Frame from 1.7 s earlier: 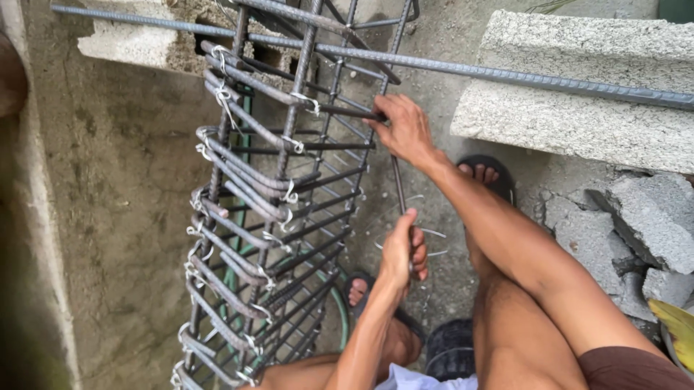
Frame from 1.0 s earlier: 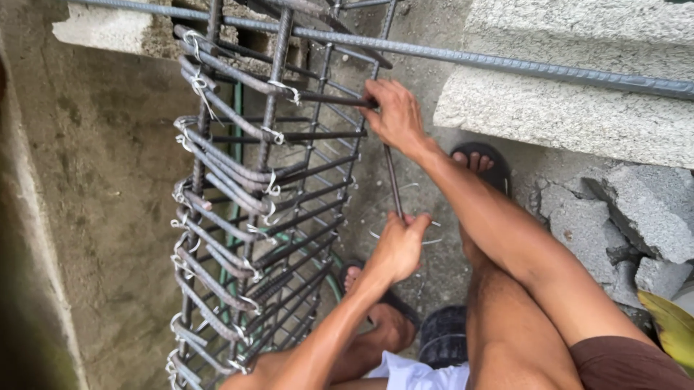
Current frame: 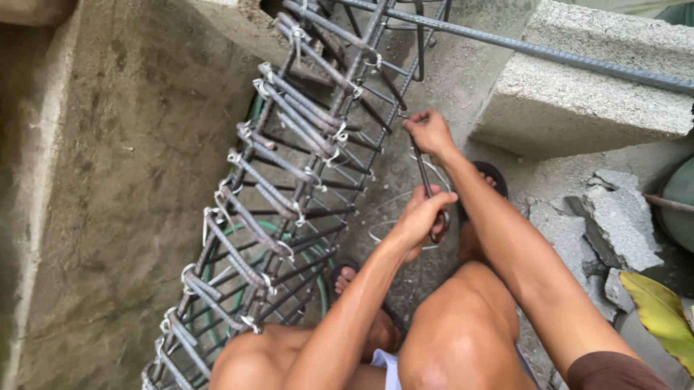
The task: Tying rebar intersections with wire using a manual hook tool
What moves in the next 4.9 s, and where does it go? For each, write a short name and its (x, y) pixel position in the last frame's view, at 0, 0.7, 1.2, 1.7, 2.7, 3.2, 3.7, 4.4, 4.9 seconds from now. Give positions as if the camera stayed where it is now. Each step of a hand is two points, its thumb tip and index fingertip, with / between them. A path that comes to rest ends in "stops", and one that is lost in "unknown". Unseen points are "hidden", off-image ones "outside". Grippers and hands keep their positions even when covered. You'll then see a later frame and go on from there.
dark metal hook tool: (424, 177) (476, 182) (417, 233) outside outside (299, 261) (343, 228) (313, 282) (284, 250)
short piece of tie wire: hidden hidden hidden hidden hidden hidden hidden (364, 309) (328, 256)
left hand: (454, 196)/(440, 195) (430, 196)/(432, 192) (378, 366)/(420, 308) outside outside (301, 294)/(322, 299) (352, 262)/(375, 270) (372, 342)/(403, 345) (342, 284)/(373, 279)
right hand: (403, 124)/(412, 123) (454, 122)/(452, 122) (393, 10)/(381, 38) (348, 180)/(375, 183) (389, 188)/(406, 186) (330, 203)/(325, 194) (277, 243)/(300, 228) (319, 163)/(385, 244) (313, 241)/(310, 175)

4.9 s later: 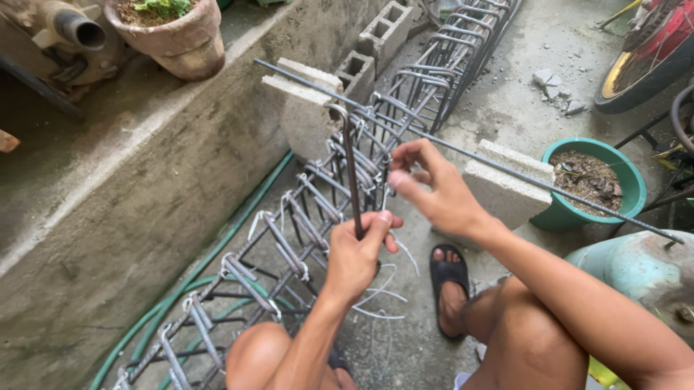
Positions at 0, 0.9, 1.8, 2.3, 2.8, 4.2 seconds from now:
dark metal hook tool: (356, 200) (403, 225) (403, 220) (387, 221) (402, 226) (371, 210)
short piece of tie wire: (385, 199) (423, 225) (430, 228) (428, 229) (426, 229) hidden
left hand: (387, 219)/(400, 224) (425, 238)/(438, 256) (425, 238)/(431, 267) (410, 234)/(425, 263) (422, 238)/(430, 268) (390, 237)/(386, 226)
right hand: (388, 180)/(392, 154) (435, 126)/(432, 178) (436, 134)/(444, 181) (411, 150)/(413, 176) (410, 166)/(432, 200) (461, 123)/(488, 149)

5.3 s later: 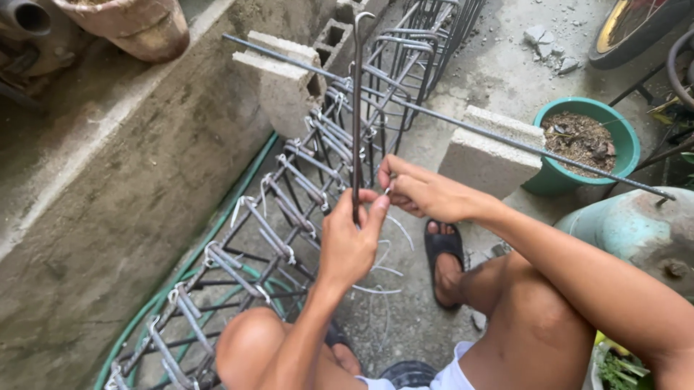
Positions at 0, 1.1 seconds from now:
dark metal hook tool: (357, 146) (312, 137)
short piece of tie wire: (387, 192) (416, 179)
left hand: (385, 205)/(378, 200) (333, 192)/(339, 180)
right hand: (394, 185)/(388, 187) (423, 193)/(425, 200)

